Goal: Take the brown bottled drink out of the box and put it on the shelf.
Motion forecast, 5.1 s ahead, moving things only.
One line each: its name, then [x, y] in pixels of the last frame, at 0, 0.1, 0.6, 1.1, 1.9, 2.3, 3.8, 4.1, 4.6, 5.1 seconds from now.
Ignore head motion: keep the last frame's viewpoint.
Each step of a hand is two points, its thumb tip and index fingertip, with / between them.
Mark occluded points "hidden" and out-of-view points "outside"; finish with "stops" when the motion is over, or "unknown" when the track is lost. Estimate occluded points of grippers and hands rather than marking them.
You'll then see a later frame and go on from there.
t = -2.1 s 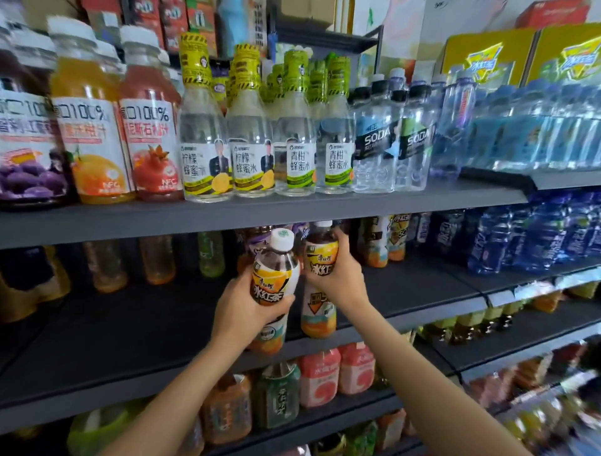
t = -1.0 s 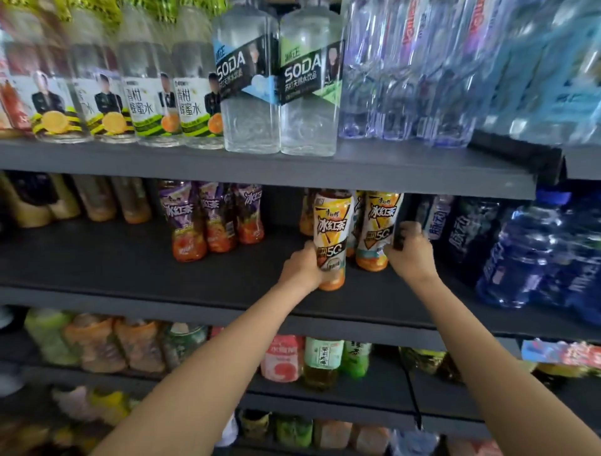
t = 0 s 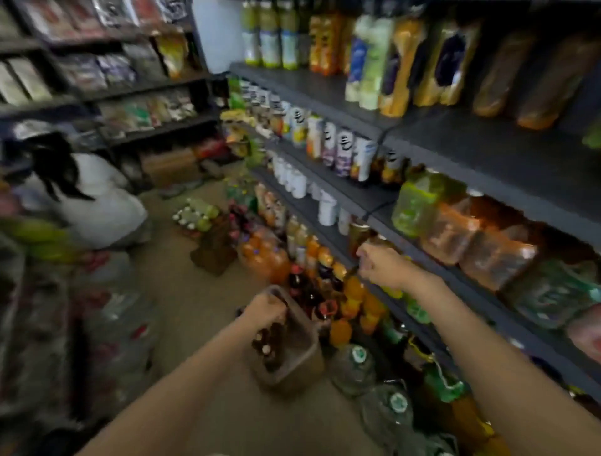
white-capped iced tea bottle: [269, 356] [269, 356] [269, 356] [263, 355] [284, 199] [420, 185] outside stops
left hand: [280, 310]/[282, 314] [226, 308]/[226, 313] [198, 313]/[200, 311] [222, 344]/[225, 342] [273, 223]/[283, 204] [399, 205]/[415, 184] [574, 252]/[585, 239] [293, 272]/[298, 270] [189, 297]/[195, 297] [218, 338]/[222, 329]
right hand: [357, 271]/[358, 259] [310, 276]/[312, 261] [275, 305]/[276, 308] [266, 358]/[260, 349] [272, 168]/[278, 165] [390, 169]/[397, 161] outside [346, 254]/[353, 248] [263, 312]/[268, 309] [256, 337]/[252, 335]

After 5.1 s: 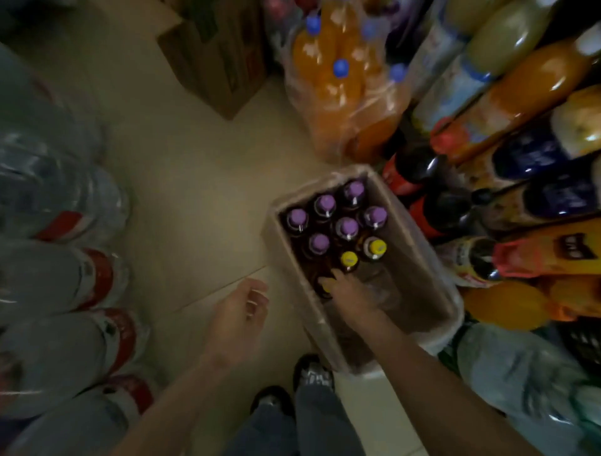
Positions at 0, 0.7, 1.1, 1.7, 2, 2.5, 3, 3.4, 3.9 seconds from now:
yellow-capped iced tea bottle: [326, 285] [327, 262] [258, 288] hidden hidden hidden hidden hidden hidden
left hand: [256, 305]/[270, 292] [347, 289]/[330, 245] [280, 281]/[262, 262] unknown
right hand: [333, 285]/[320, 271] [344, 210]/[354, 209] [342, 266]/[336, 256] unknown

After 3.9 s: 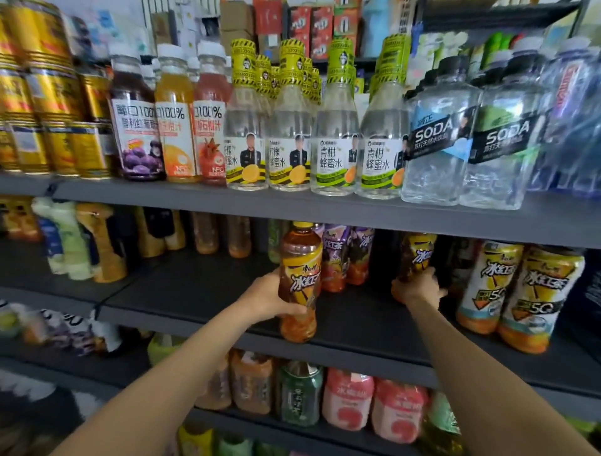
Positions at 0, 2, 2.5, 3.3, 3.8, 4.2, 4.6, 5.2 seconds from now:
yellow-capped iced tea bottle: [300, 282] hidden hidden hidden hidden hidden hidden [408, 268]
yellow-capped iced tea bottle: outside outside outside outside outside [12, 405] [276, 307] [436, 284]
left hand: [309, 308]/[299, 271] outside outside outside outside outside [265, 343]/[269, 300] [411, 319]/[408, 290]
right hand: [394, 278]/[426, 273] outside outside outside outside outside [231, 355]/[260, 318] [418, 303]/[450, 287]

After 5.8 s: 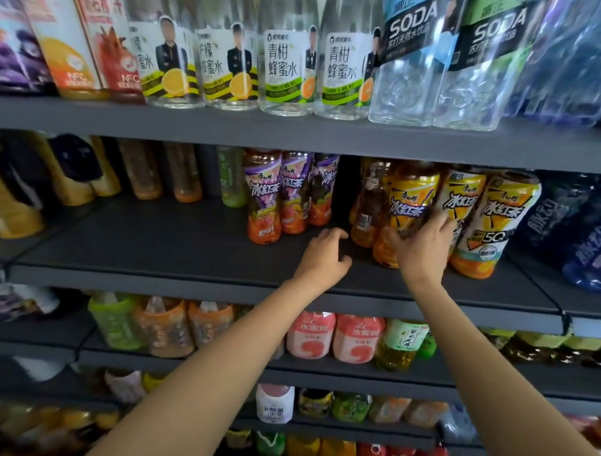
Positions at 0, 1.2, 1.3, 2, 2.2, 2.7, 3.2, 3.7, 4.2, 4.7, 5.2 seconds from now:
yellow-capped iced tea bottle: [406, 212] hidden hidden hidden hidden hidden hidden hidden [392, 217] stops
purple-capped iced tea bottle: outside outside outside outside outside outside outside outside [146, 237] [203, 217] [206, 218]
purple-capped iced tea bottle: outside outside outside outside outside outside outside outside [282, 236] [292, 221] [304, 203]
left hand: [346, 253]/[346, 232] outside outside outside outside outside outside outside [185, 242]/[167, 201] [235, 208]/[213, 179] [230, 246]/[214, 208]
right hand: [389, 226]/[431, 213] outside outside outside outside outside outside outside [302, 156]/[317, 162] [269, 206]/[316, 165] [282, 231]/[320, 221]

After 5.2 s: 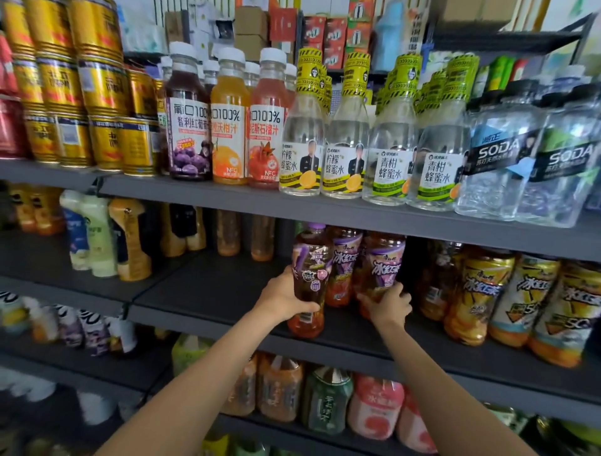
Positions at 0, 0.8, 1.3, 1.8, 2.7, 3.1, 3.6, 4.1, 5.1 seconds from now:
purple-capped iced tea bottle: [310, 280] [352, 277] stops
purple-capped iced tea bottle: outside outside outside outside outside outside outside outside [293, 285]
purple-capped iced tea bottle: outside outside outside outside outside outside outside outside [413, 305]
left hand: [320, 306]/[304, 270] [356, 299]/[336, 274] [105, 417]/[104, 404] outside outside outside outside outside [309, 299]/[289, 263]
right hand: [357, 296]/[391, 290] [384, 319]/[402, 297] [217, 344]/[219, 320] outside outside outside outside outside [432, 250]/[445, 251]

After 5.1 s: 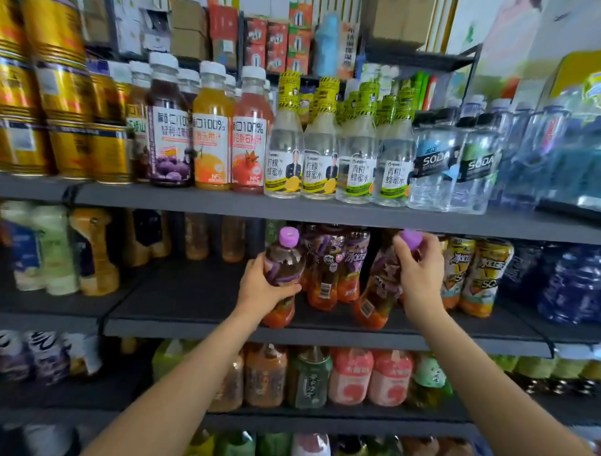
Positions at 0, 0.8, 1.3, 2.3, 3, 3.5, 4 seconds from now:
purple-capped iced tea bottle: [283, 277] [293, 264] [294, 261] [329, 262] hidden hidden hidden
purple-capped iced tea bottle: [386, 280] [357, 272] [359, 263] [363, 266] hidden hidden hidden
left hand: [300, 287]/[278, 258] [305, 287]/[282, 270] [304, 282]/[282, 268] [357, 298]/[346, 283] outside outside outside
right hand: [398, 236]/[406, 237] [340, 284]/[363, 279] [344, 271]/[369, 264] [355, 284]/[375, 255] [141, 405]/[151, 379] outside outside

